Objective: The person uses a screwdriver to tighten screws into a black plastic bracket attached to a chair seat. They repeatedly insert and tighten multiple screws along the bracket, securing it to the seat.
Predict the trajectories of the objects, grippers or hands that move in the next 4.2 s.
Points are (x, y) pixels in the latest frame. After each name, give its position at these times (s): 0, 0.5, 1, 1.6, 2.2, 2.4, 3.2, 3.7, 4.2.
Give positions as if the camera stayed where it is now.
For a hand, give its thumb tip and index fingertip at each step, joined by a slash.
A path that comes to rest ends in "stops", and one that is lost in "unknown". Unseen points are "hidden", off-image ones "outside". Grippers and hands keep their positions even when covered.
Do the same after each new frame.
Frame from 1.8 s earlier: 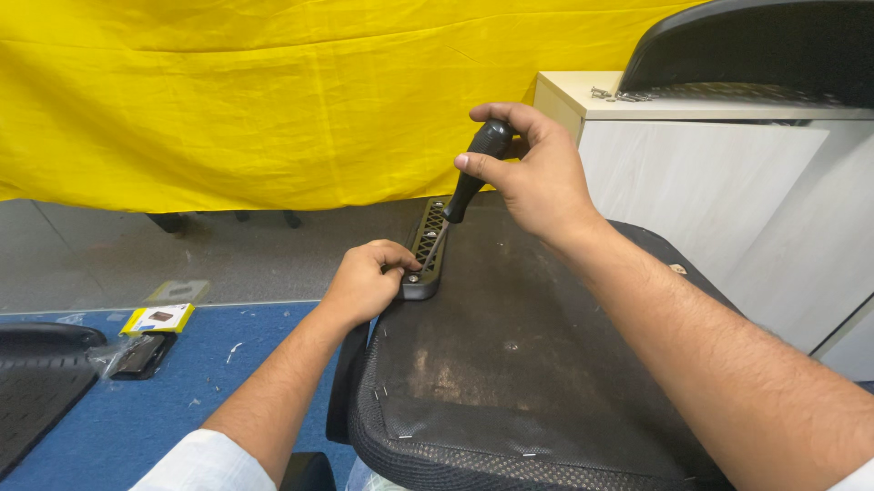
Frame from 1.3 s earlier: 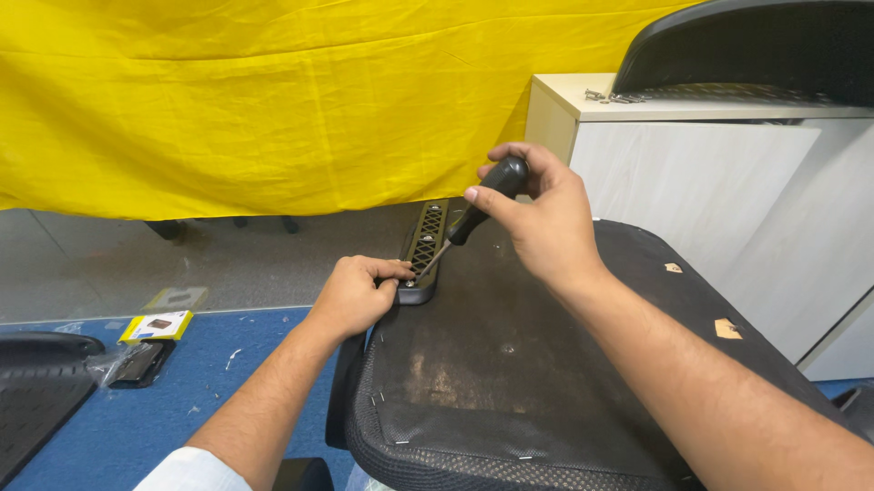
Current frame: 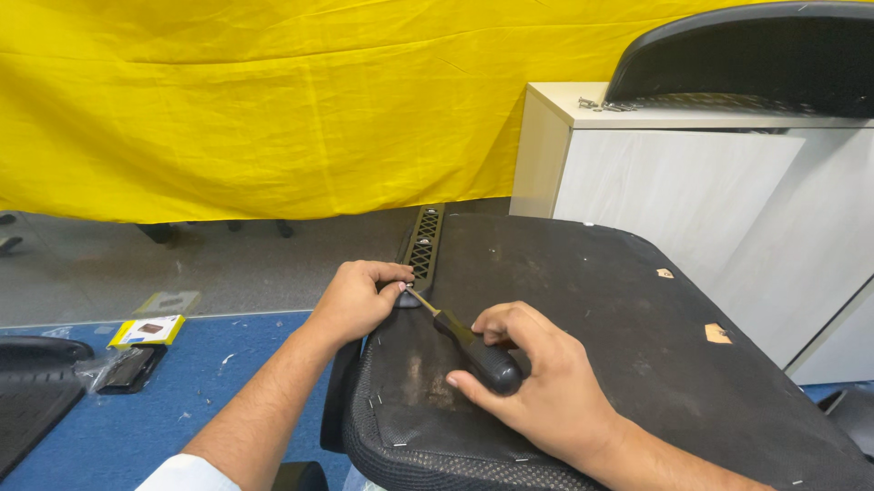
black-handled screwdriver: (467, 344) (521, 284) (523, 284) (489, 240) (464, 276) (454, 336) (489, 319) (504, 297) (509, 324)
small silver screw: (407, 285) hidden hidden (409, 282) (409, 280) (409, 278) (409, 267) (409, 259) (498, 278)
left hand: (402, 285)/(409, 274) (409, 285)/(414, 278) (407, 274)/(405, 275) (405, 278)/(409, 273) (405, 278)/(409, 273) (404, 277)/(409, 270) (409, 271)/(410, 271) (410, 264)/(420, 248) (501, 287)/(509, 264)
right hand: (456, 380)/(481, 330) (561, 272)/(570, 278) (563, 265)/(564, 279) (495, 231)/(506, 206) (456, 302)/(472, 258) (459, 403)/(456, 355) (490, 354)/(496, 318) (538, 294)/(538, 290) (533, 329)/(525, 302)

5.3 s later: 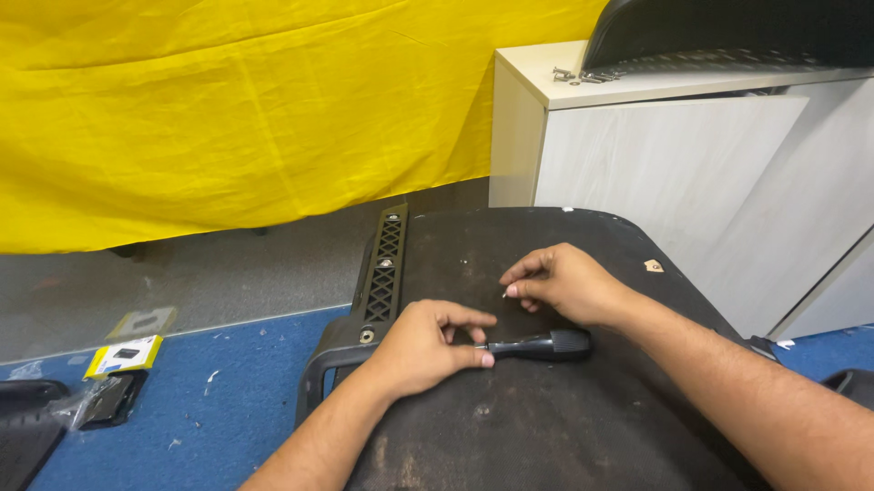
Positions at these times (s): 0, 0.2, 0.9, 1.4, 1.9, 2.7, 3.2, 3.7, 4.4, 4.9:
black-handled screwdriver: (519, 348) (519, 342) (554, 288) (550, 291) (548, 293) (546, 290) (522, 256) (519, 258) (484, 245) (433, 183)
small silver screw: (505, 293) (528, 238) (593, 91) (600, 92) (594, 91) (585, 90) stops
left hand: (489, 364)/(494, 324) (492, 361)/(494, 334) (540, 302)/(536, 290) (540, 304)/(538, 287) (538, 307)/(535, 289) (535, 301)/(531, 284) (516, 275)/(507, 263) (395, 234)/(401, 268) (381, 248)/(367, 274) (365, 256)/(384, 252)
right hand: (511, 289)/(504, 286) (536, 243)/(532, 245) (594, 110)/(597, 105) (599, 102)/(606, 100) (592, 99)/(605, 97) (574, 169)/(577, 185) (540, 239)/(532, 235) (534, 228)/(539, 229) (496, 196)/(496, 210) (437, 140)/(463, 131)

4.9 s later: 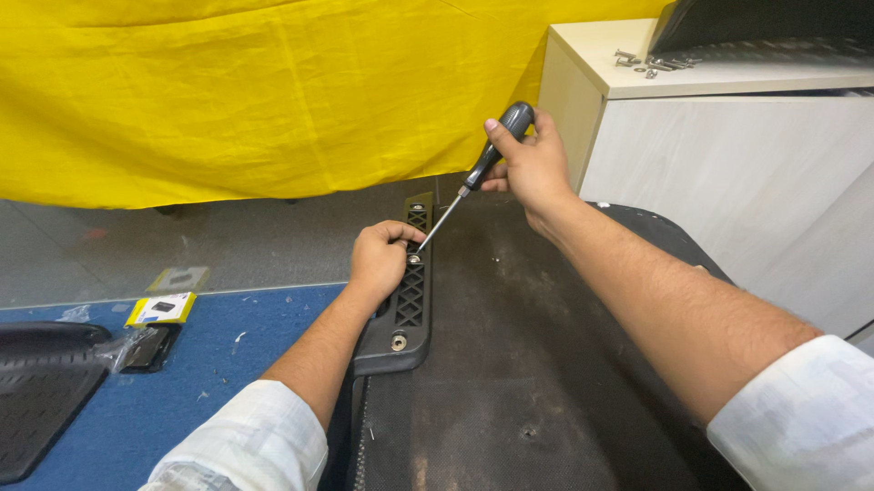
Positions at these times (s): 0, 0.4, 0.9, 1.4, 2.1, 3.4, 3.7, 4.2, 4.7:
black-handled screwdriver: (481, 169) (461, 169) (449, 164) (432, 157) (427, 158) (418, 165) (426, 160) (419, 167) (411, 166)
left hand: (402, 242)/(421, 239) (411, 241)/(424, 242) (421, 238)/(425, 245) (417, 236)/(424, 239) (417, 237)/(424, 239) (425, 237)/(429, 242) (424, 237)/(429, 238) (423, 229)/(431, 239) (420, 230)/(433, 238)
right hand: (490, 123)/(517, 112) (449, 126)/(489, 105) (428, 125)/(474, 95) (415, 115)/(435, 84) (407, 119)/(423, 90) (400, 113)/(428, 120) (410, 113)/(427, 112) (390, 116)/(439, 116) (390, 123)/(409, 119)

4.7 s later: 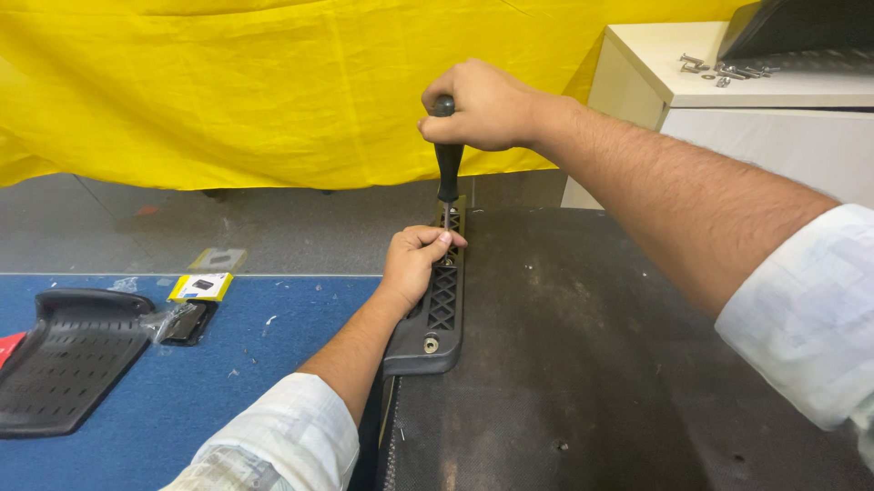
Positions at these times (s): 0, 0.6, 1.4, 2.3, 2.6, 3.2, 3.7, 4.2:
right hand: (431, 129)/(450, 125) (441, 146)/(443, 113) (431, 136)/(471, 137) (428, 143)/(426, 125) (436, 139)/(447, 114) (410, 141)/(400, 111) (432, 125)/(442, 99) (428, 126)/(432, 96)

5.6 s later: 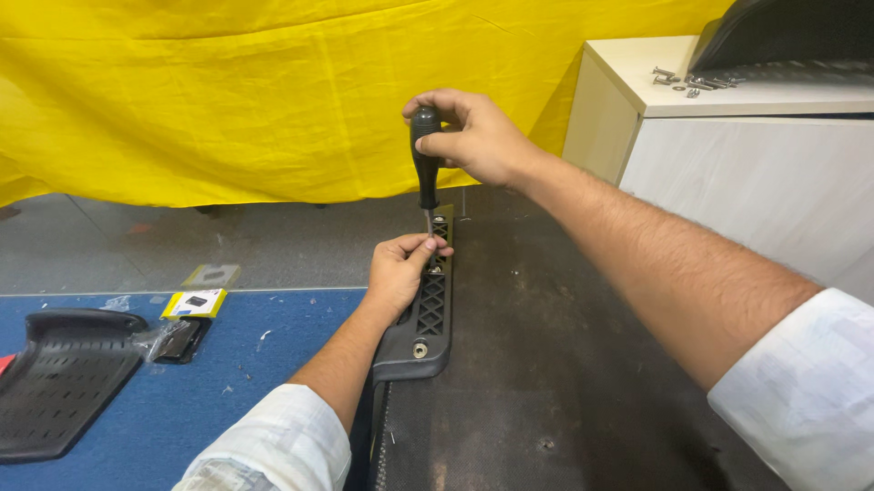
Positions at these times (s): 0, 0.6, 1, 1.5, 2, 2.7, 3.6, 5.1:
right hand: (415, 148)/(404, 115) (414, 136)/(424, 103) (419, 130)/(415, 102) (412, 131)/(414, 102) (411, 129)/(409, 99) (402, 137)/(412, 108) (410, 133)/(410, 104) (415, 126)/(407, 101)

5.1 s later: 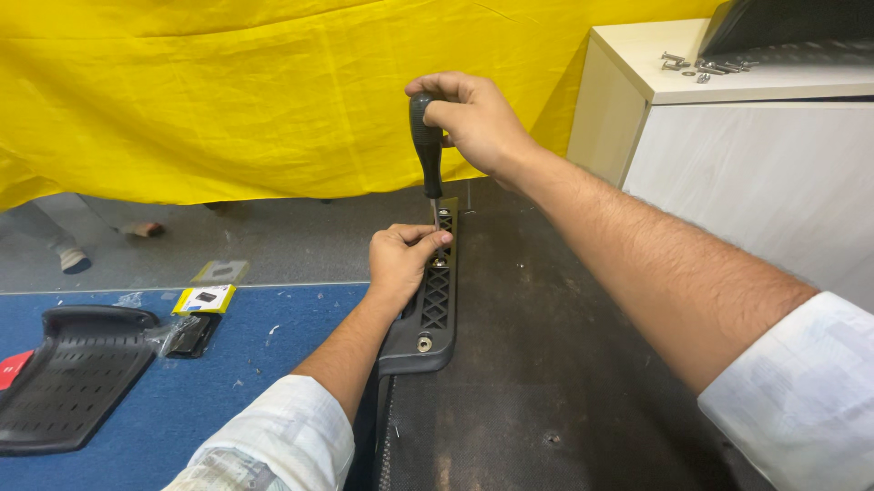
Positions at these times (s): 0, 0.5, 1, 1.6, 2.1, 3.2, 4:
left hand: (447, 235)/(439, 231) (430, 225)/(442, 221) (439, 234)/(441, 234) (434, 229)/(442, 224) (444, 238)/(433, 234) (447, 244)/(432, 237) (437, 238)/(435, 235)
right hand: (418, 116)/(409, 91) (425, 105)/(413, 86) (430, 110)/(418, 87) (426, 121)/(414, 86) (433, 110)/(422, 90) (424, 122)/(427, 95) (421, 121)/(414, 87)

